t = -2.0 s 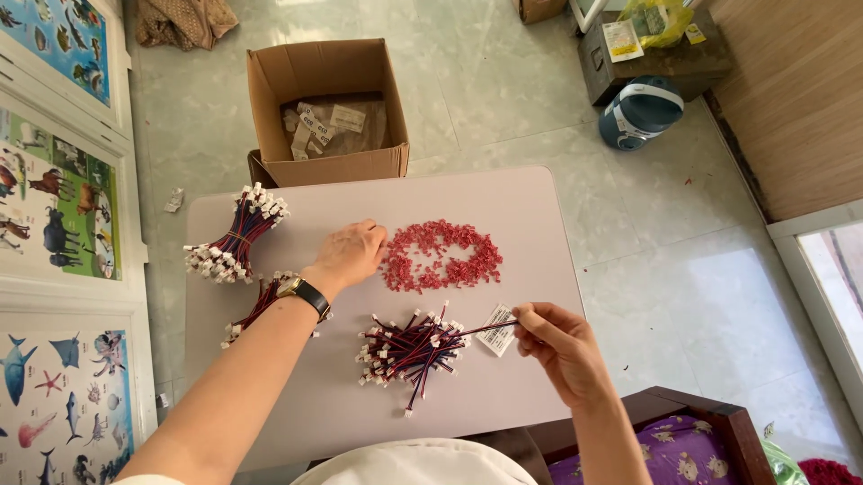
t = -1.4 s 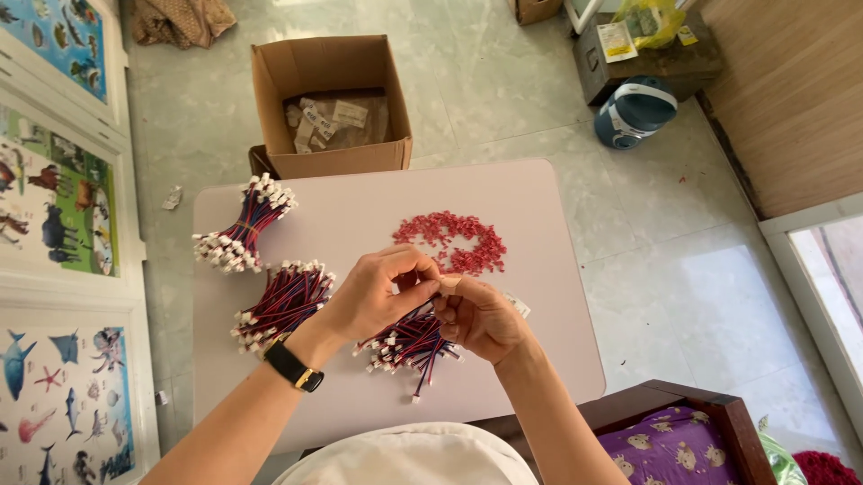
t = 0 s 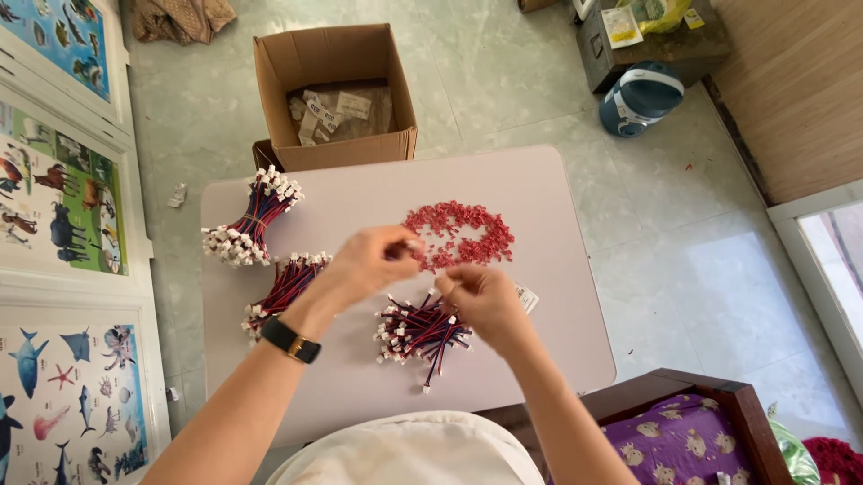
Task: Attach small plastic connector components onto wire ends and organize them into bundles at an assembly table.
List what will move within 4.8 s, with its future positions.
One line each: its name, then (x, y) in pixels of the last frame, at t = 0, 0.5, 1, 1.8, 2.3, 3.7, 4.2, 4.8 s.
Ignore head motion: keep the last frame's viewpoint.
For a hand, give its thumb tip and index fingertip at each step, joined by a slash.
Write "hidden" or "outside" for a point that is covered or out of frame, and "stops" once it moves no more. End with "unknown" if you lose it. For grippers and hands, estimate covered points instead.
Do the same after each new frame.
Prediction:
red and blue wire with white connectors: (399, 249) (386, 237) (401, 251) (403, 274) (407, 281) hidden hidden hidden
small bunch of red and blue wires: hidden hidden hidden hidden hidden (382, 240) (392, 237) (419, 257)
red and blue wire with white connectors: hidden (440, 313) (429, 284) (430, 293) (434, 296) hidden hidden hidden
red and blue wire with white connectors: hidden hidden hidden hidden hidden hidden (450, 302) (451, 282)
left hand: (418, 266)/(421, 255) (382, 243)/(380, 244) (427, 264)/(427, 266) (434, 280)/(437, 276) (434, 288)/(444, 284) (379, 245)/(376, 251) (410, 260)/(411, 250) (459, 263)/(460, 256)
right hand: (439, 281)/(439, 285) (451, 311)/(450, 308) (436, 260)/(431, 260) (442, 276)/(439, 277) (444, 284)/(442, 286) (452, 304)/(458, 302) (463, 281)/(468, 276) (463, 265)/(463, 263)

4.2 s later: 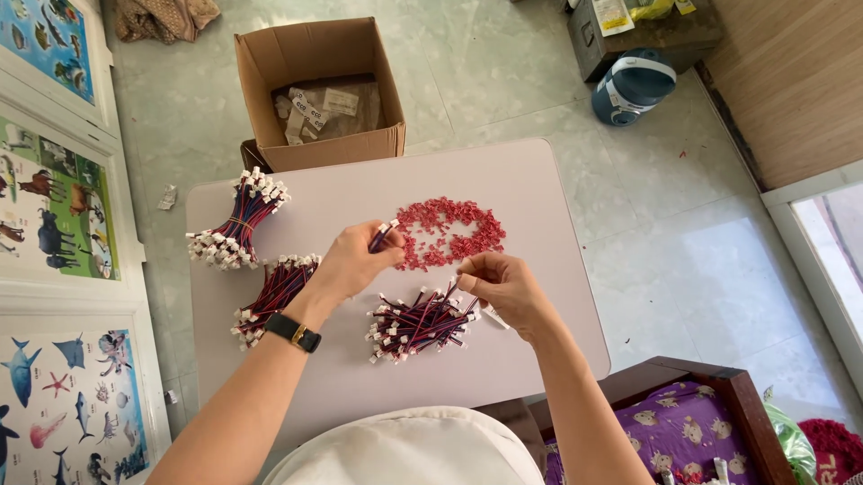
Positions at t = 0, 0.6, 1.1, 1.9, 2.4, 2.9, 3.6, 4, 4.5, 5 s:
small bunch of red and blue wires: (380, 237) (406, 258) (410, 270) (406, 266) (404, 275) (415, 265) (392, 245) (411, 252) (416, 264) (417, 274)
red and blue wire with white connectors: (441, 302) (440, 282) (446, 286) (435, 286) (431, 289) (436, 293) hidden hidden hidden hidden
red and blue wire with white connectors: hidden hidden hidden hidden hidden hidden (453, 321) (426, 279) (443, 274) (438, 286)
left hand: (399, 260)/(400, 249) (446, 263)/(448, 255) (445, 270)/(451, 262) (427, 285)/(431, 278) (427, 277)/(421, 285) (439, 281)/(436, 283) (385, 255)/(382, 255) (426, 259)/(426, 265) (443, 265)/(441, 263) (431, 277)/(441, 277)
right hand: (453, 280)/(458, 274) (452, 264)/(453, 262) (454, 262)/(445, 262) (449, 273)/(439, 275) (444, 267)/(436, 271) (444, 269)/(439, 277) (464, 329)/(464, 319) (438, 267)/(435, 269) (446, 260)/(443, 263) (452, 272)/(446, 275)

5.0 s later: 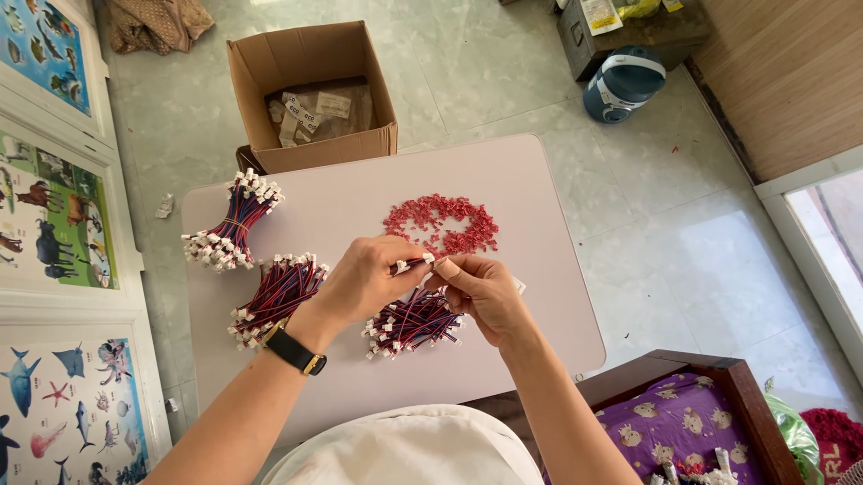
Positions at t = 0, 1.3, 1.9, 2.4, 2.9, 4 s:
small bunch of red and blue wires: (409, 265) (387, 243) (385, 245) (384, 259) (396, 287) (391, 258)
red and blue wire with white connectors: hidden (432, 287) (415, 280) (414, 295) (412, 306) (433, 282)
left hand: (423, 268)/(432, 268) (387, 256)/(379, 253) (378, 255)/(376, 252) (377, 270)/(378, 266) (387, 297)/(384, 292) (417, 266)/(406, 278)
right hand: (444, 263)/(438, 267) (436, 286)/(436, 282) (430, 260)/(427, 261) (425, 278)/(423, 280) (416, 299)/(418, 299) (431, 263)/(432, 263)

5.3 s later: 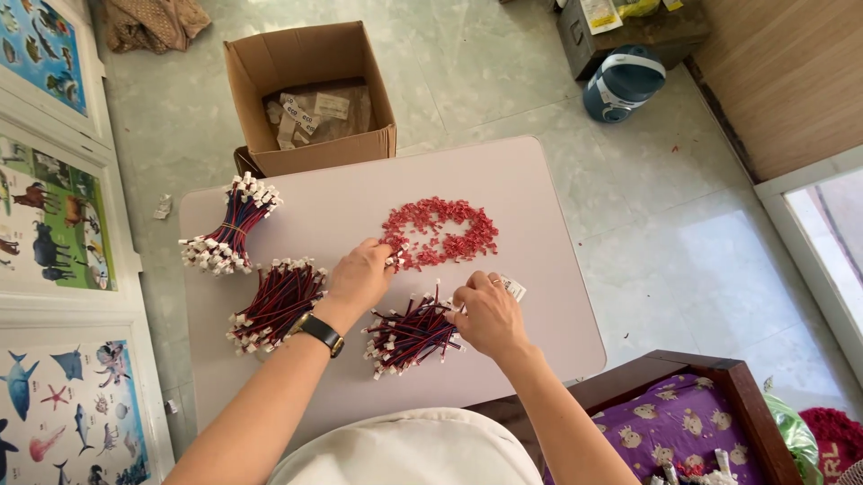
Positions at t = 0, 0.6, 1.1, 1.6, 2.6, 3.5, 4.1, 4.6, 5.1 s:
small bunch of red and blue wires: (392, 259) (362, 246) (361, 241) (379, 257) (383, 262) (389, 253) (347, 240) (382, 262) (396, 262)
red and blue wire with white connectors: hidden hidden hidden hidden hidden hidden (455, 331) (437, 310) (413, 280)
left hand: (388, 272)/(386, 267) (371, 257)/(366, 262) (366, 253)/(362, 252) (378, 268)/(372, 265) (413, 277)/(408, 278) (423, 279)/(409, 275) (358, 249)/(359, 264) (373, 276)/(373, 271) (407, 271)/(409, 276)
right hand: (452, 314)/(459, 308) (443, 294)/(449, 292) (446, 284)/(444, 284) (435, 286)/(435, 281) (425, 274)/(420, 271) (423, 272)/(421, 274) (468, 334)/(470, 326) (450, 301)/(444, 297) (416, 272)/(414, 270)

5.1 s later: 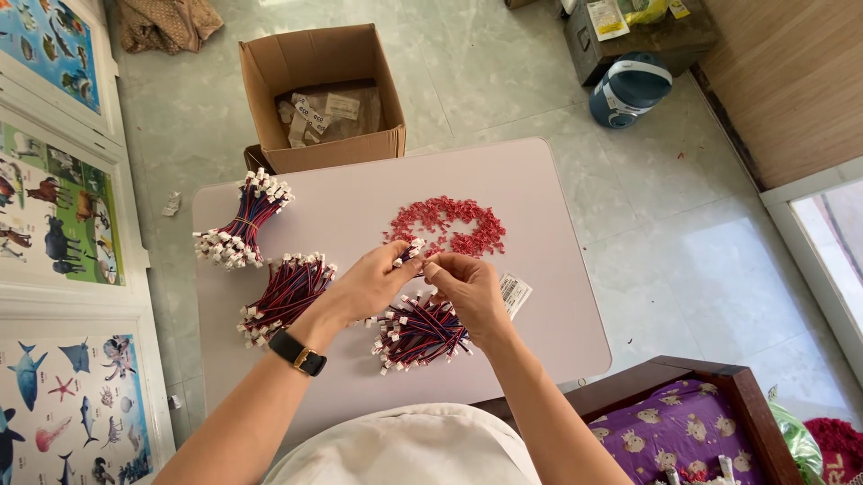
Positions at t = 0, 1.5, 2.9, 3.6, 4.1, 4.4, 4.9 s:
small bunch of red and blue wires: (407, 255) (410, 269) (401, 256) (435, 242) (440, 258) (432, 259) (420, 279)
red and blue wire with white connectors: hidden hidden (489, 288) (460, 265) (462, 263) (457, 268) (453, 286)
left hand: (418, 263)/(419, 270) (420, 271)/(427, 259) (393, 267)/(390, 257) (454, 253)/(445, 250) (459, 255)/(459, 254) (455, 255)/(456, 248) (446, 287)/(448, 271)
right hand: (426, 266)/(424, 265) (437, 267)/(431, 269) (508, 279)/(502, 269) (460, 251)/(456, 251) (465, 252)/(455, 256) (461, 259)/(449, 261) (460, 279)/(454, 257)

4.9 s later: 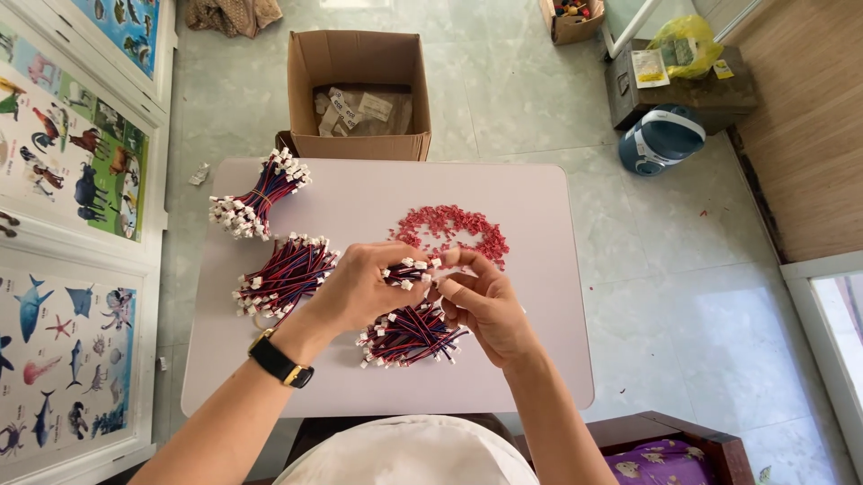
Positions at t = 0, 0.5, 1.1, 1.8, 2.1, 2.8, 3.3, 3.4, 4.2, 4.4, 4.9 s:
small bunch of red and blue wires: (403, 273) (419, 287) (407, 265) (395, 261) (402, 256) (415, 264) (413, 272) (410, 267) (422, 267) (375, 240) (399, 258)
red and blue wire with white connectors: hidden hidden hidden (441, 320) (420, 300) (441, 279) (439, 285) (438, 288) (436, 287) hidden hidden
left hand: (426, 286)/(432, 271) (438, 294)/(445, 288) (416, 274)/(415, 283) (389, 272)/(384, 268) (416, 269)/(407, 273) (427, 272)/(429, 280) (428, 273)/(436, 272) (432, 273)/(437, 271) (446, 285)/(430, 288) (392, 244)/(390, 263) (398, 270)/(393, 263)
right hand: (444, 282)/(443, 261) (450, 286)/(444, 288) (463, 299)/(464, 305) (462, 317)/(451, 312) (438, 287)/(432, 291) (443, 269)/(453, 249) (447, 274)/(443, 278) (453, 273)/(447, 277) (440, 281)/(436, 283) (440, 346)/(447, 335) (453, 341)/(453, 334)

